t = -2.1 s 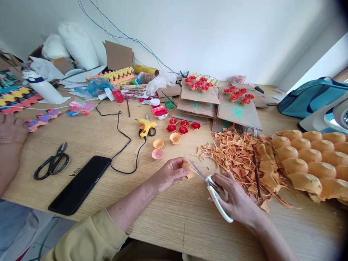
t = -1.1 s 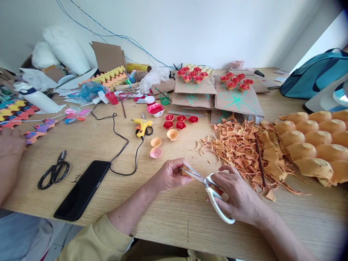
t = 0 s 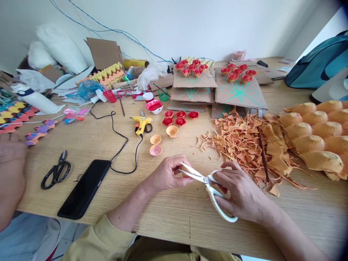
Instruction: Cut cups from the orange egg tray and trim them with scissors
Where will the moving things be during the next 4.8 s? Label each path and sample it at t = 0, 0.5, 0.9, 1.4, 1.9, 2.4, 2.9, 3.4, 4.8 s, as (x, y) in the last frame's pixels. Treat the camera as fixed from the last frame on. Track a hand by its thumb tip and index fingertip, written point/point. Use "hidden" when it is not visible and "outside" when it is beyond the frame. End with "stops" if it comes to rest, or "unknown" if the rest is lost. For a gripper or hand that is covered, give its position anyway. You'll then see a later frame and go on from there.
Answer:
white-handled scissors: (208, 182) (210, 178) (216, 167) (219, 164) (220, 161) (217, 164) (218, 165) (218, 165) (208, 178)
orange egg-tray cup: (185, 170) (186, 169) (185, 163) (185, 158) (190, 161) (187, 160) (187, 160) (186, 159) (186, 162)
left hand: (192, 180)/(192, 176) (193, 177)/(189, 173) (187, 162)/(182, 166) (182, 153)/(181, 161) (190, 167)/(191, 160) (187, 166)/(191, 152) (189, 172)/(188, 151) (185, 166)/(190, 151) (181, 157)/(182, 162)
right hand: (211, 192)/(223, 195) (213, 185)/(221, 190) (214, 178)/(223, 184) (217, 175)/(222, 185) (216, 172)/(223, 183) (213, 174)/(219, 183) (214, 177)/(218, 183) (215, 177)/(217, 183) (207, 191)/(214, 195)

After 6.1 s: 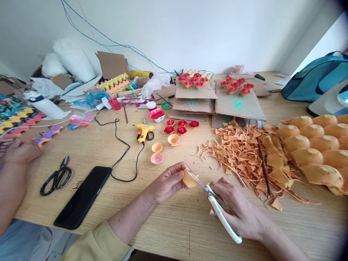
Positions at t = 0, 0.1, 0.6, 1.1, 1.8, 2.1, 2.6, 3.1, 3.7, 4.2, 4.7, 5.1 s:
white-handled scissors: (210, 194) (210, 194) (210, 196) (210, 196) (212, 188) (217, 180) (219, 177) (216, 181) (224, 171) (222, 175) (210, 190) (208, 193)
orange egg-tray cup: (190, 179) (190, 179) (189, 180) (189, 183) (188, 179) (188, 167) (184, 168) (183, 167) (184, 168) (190, 172) (187, 178) (187, 182)
left hand: (185, 173)/(187, 176) (185, 173)/(187, 176) (182, 175)/(185, 178) (185, 180)/(186, 185) (185, 176)/(183, 179) (187, 173)/(187, 174) (190, 177)/(188, 163) (199, 188)/(211, 182) (188, 178)/(189, 158) (189, 173)/(189, 175) (182, 172)/(184, 175) (185, 176)/(188, 180)
right hand: (205, 208)/(218, 209) (205, 209)/(219, 210) (206, 208)/(220, 212) (205, 211)/(220, 212) (208, 201)/(220, 207) (216, 189)/(217, 204) (224, 182)/(214, 199) (224, 182)/(214, 205) (232, 176)/(219, 191) (229, 184)/(214, 195) (207, 203)/(215, 204) (205, 210)/(215, 207)

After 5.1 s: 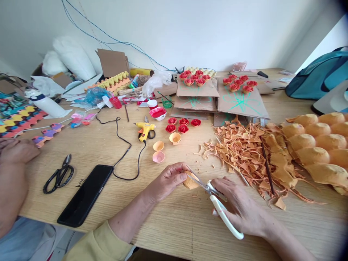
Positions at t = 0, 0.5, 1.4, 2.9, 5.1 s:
white-handled scissors: (211, 192) (211, 195) (210, 196) (216, 176) (226, 196)
orange egg-tray cup: (190, 181) (191, 184) (190, 187) (185, 163) (180, 162)
left hand: (188, 175)/(191, 179) (187, 179)/(186, 184) (192, 189)/(186, 189) (183, 169)/(184, 168) (131, 150)/(137, 153)
right hand: (208, 209)/(218, 206) (208, 212)/(222, 213) (208, 211)/(221, 212) (217, 186)/(226, 194) (221, 207)/(232, 217)

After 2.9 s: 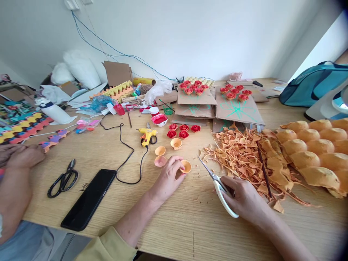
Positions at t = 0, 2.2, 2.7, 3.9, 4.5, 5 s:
white-handled scissors: (215, 180) (226, 200) (222, 165) (218, 172) (218, 173) (217, 170)
pink egg-tray cup: (160, 162) (160, 162) (160, 162) (160, 162) (181, 165) (184, 167)
left hand: (184, 173)/(185, 172) (135, 155)/(141, 158) (129, 154)/(138, 150) (163, 166)/(159, 154) (181, 171)/(184, 158) (185, 174)/(187, 159)
right hand: (216, 189)/(226, 197) (221, 210)/(233, 221) (220, 176)/(225, 179) (215, 185)/(217, 178) (218, 185)/(218, 176) (216, 183)/(215, 176)

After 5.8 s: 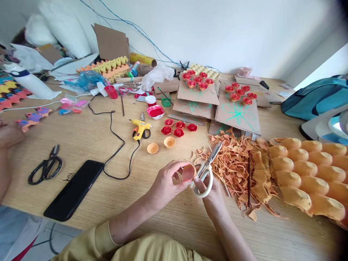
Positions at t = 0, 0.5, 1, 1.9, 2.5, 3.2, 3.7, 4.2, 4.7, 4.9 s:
white-handled scissors: (207, 166) (201, 168) (194, 171) (198, 168) (198, 169) (195, 172) (202, 168) (203, 171) stops
pink egg-tray cup: (188, 173) (192, 175) (180, 183) (166, 164) stops
orange egg-tray cup: (153, 149) (153, 149) (153, 149) (153, 149) (158, 154) (168, 163) (184, 174) (191, 176) stops
left hand: (191, 180)/(192, 167) (195, 185)/(195, 166) (181, 194)/(186, 176) (154, 158)/(153, 146) (157, 159)/(159, 148) (169, 170)/(172, 158) (186, 180)/(186, 166) (193, 187)/(198, 174) (193, 189)/(194, 170) (187, 176)/(194, 170)
right hand: (193, 178)/(194, 172) (199, 174)/(189, 173) (188, 183)/(182, 178) (190, 181)/(188, 176) (190, 182)/(188, 177) (187, 186)/(185, 180) (190, 181)/(190, 173) (201, 177)/(192, 176) (198, 179)/(194, 178) (200, 176)/(192, 180)

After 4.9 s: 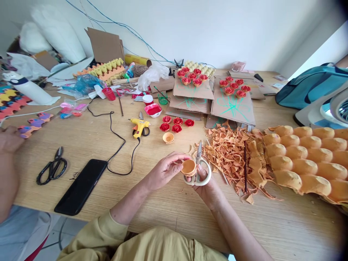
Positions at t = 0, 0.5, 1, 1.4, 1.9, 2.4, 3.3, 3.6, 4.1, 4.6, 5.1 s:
white-handled scissors: (198, 161) (200, 160) (202, 158) (205, 158) (205, 158) (202, 159) (214, 156) (211, 157) (216, 157) (220, 155) (223, 151)
orange egg-tray cup: hidden hidden (174, 159) (176, 160) (189, 168) (191, 168) (170, 154) (166, 156) stops
pink egg-tray cup: (182, 162) (182, 162) (182, 162) (182, 162) (182, 162) (182, 162) (182, 162) (182, 162) (182, 162) (191, 162) (203, 164)
left hand: (185, 165)/(191, 160) (188, 176)/(189, 161) (176, 162)/(175, 155) (177, 164)/(178, 153) (191, 176)/(193, 160) (195, 177)/(193, 159) (169, 160)/(173, 147) (166, 161)/(169, 151) (166, 159)/(170, 153) (189, 165)/(189, 166) (199, 158)/(197, 161)
right hand: (197, 165)/(190, 169) (196, 166)/(190, 167) (198, 165)/(194, 164) (196, 165)/(195, 163) (196, 171)/(193, 164) (198, 167)/(194, 165) (209, 163)/(201, 162) (207, 164)/(200, 163) (210, 163)/(204, 162) (214, 165)/(206, 162) (211, 165)/(210, 156)

